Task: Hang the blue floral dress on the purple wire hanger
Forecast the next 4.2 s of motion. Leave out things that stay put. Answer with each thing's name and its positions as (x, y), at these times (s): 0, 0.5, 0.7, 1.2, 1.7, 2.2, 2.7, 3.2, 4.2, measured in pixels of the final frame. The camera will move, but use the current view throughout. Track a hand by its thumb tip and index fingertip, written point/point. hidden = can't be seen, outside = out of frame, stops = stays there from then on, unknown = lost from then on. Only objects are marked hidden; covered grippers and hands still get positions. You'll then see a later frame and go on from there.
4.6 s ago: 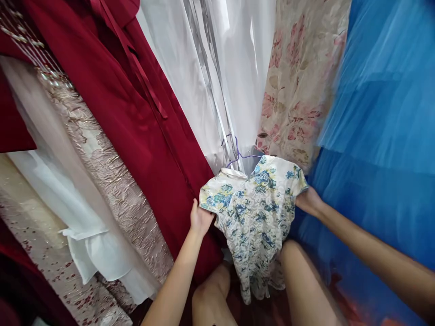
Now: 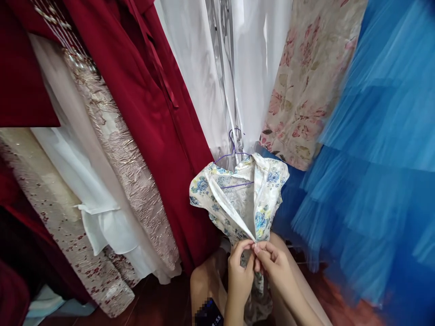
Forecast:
blue floral dress: (241, 217) (244, 209) (246, 205) (248, 205) (240, 216) (241, 216) (240, 208) (242, 210) (245, 208)
left hand: (254, 252)/(256, 245) (241, 227)/(238, 222) (241, 212)/(238, 209) (248, 224)/(250, 231) (255, 256)/(255, 269) (256, 260)/(254, 253) (259, 260)/(264, 258) (245, 229)/(249, 220) (183, 175)/(188, 175)
right hand: (254, 248)/(253, 258) (262, 249)/(261, 253) (258, 254)/(255, 258) (263, 249)/(261, 254) (253, 254)/(256, 265) (256, 250)/(256, 262) (246, 207)/(251, 220) (235, 169)/(239, 178) (249, 211)/(251, 217)

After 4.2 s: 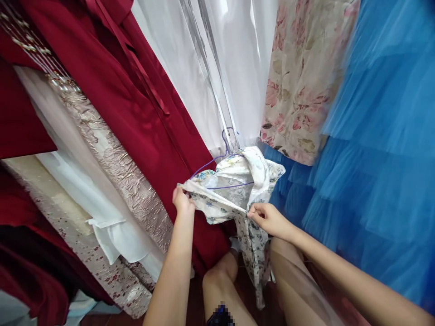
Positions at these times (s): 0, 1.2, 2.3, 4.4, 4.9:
blue floral dress: (245, 213) (279, 267) (249, 207) hidden hidden
left hand: (180, 183)/(185, 183) (261, 259)/(265, 252) (195, 171)/(200, 170) unknown
right hand: (249, 216)/(252, 222) (277, 211)/(276, 211) (247, 160)/(248, 162) unknown

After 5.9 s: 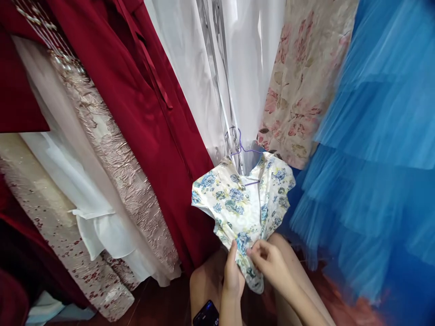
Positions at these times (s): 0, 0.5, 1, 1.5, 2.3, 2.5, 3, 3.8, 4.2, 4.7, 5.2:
blue floral dress: (243, 216) (244, 224) (249, 213) (249, 220) (252, 213) (261, 218) (272, 208) (265, 264) (271, 268) (259, 241) (237, 221)
left hand: (234, 241)/(240, 232) (221, 244)/(210, 239) (254, 248)/(259, 252) (235, 190)/(235, 175) (206, 189)/(207, 190) (240, 208)/(238, 209) (272, 205)/(278, 211) (250, 248)/(253, 251) (254, 247)/(257, 232) (202, 225)/(209, 230) (195, 181)/(200, 176)
right hand: (249, 248)/(256, 257) (256, 237)/(264, 253) (255, 195)/(257, 209) (246, 166)/(249, 175) (257, 208)/(260, 215) (274, 217)/(277, 225) (269, 186)/(271, 175) (267, 229)/(249, 215) (265, 228)/(247, 206) (272, 202)/(266, 190) (254, 188)/(253, 172)

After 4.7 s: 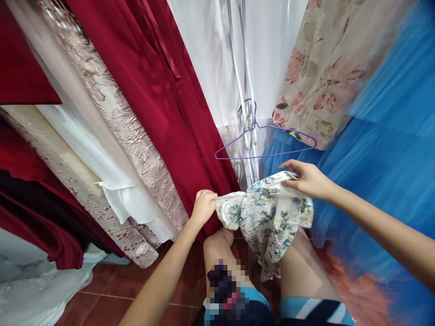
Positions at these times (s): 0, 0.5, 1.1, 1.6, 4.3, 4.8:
blue floral dress: (268, 217) (247, 198) (255, 192) (267, 186) hidden (250, 208)
purple wire hanger: (261, 142) (261, 142) (261, 139) (253, 136) hidden (259, 145)
left hand: (213, 201)/(219, 205) (205, 159)/(210, 155) (227, 151)/(228, 150) (216, 151)/(215, 149) unknown
right hand: (286, 182)/(279, 170) (266, 167)/(265, 151) (290, 155)/(304, 127) (303, 145)/(296, 151) unknown

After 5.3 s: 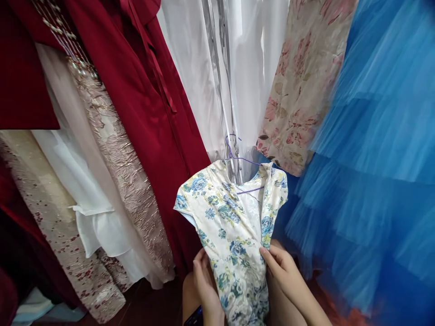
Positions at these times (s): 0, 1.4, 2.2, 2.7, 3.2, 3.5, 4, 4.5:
blue floral dress: (235, 235) (251, 218) (233, 216) (237, 212) (243, 241) (244, 264) (272, 245) (243, 219)
right hand: (260, 251)/(267, 267) (268, 255)/(283, 266) (233, 179)/(232, 191) (238, 204)/(242, 216) (256, 245)/(258, 248) (249, 232)/(244, 229) (273, 170)/(273, 172) (249, 171)/(248, 176)

